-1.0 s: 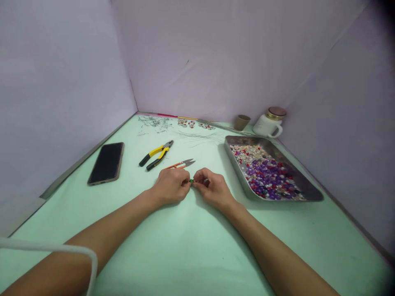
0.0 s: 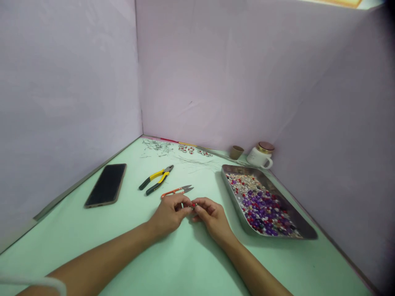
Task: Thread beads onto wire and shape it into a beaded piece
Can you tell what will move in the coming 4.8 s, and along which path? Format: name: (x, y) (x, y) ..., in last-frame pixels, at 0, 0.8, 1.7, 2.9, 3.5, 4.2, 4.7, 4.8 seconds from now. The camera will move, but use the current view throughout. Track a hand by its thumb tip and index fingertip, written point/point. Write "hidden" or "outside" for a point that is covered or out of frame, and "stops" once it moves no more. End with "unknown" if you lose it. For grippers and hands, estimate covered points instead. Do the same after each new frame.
right hand: (194, 206)/(191, 204) (196, 207)/(195, 207) (198, 210)/(190, 207) (192, 207)/(192, 210) (192, 207)/(193, 211) (194, 205)/(193, 209) stops

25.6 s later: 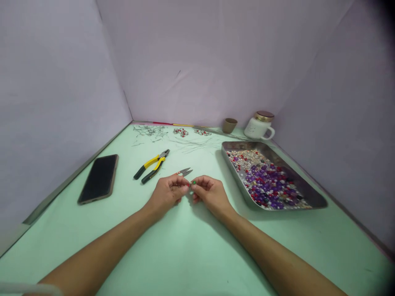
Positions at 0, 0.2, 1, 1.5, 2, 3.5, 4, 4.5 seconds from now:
left hand: (189, 187)/(189, 187) (189, 191)/(188, 193) (185, 193)/(186, 195) (186, 182)/(187, 188) (185, 188)/(186, 187) (185, 189)/(186, 191) (186, 188)/(186, 192) (185, 185)/(190, 190)
right hand: (190, 186)/(192, 186) (189, 190)/(189, 191) (192, 193)/(191, 190) (189, 187)/(188, 183) (188, 193)/(189, 192) (202, 180)/(197, 182) (195, 184)/(193, 182) (190, 190)/(190, 187)

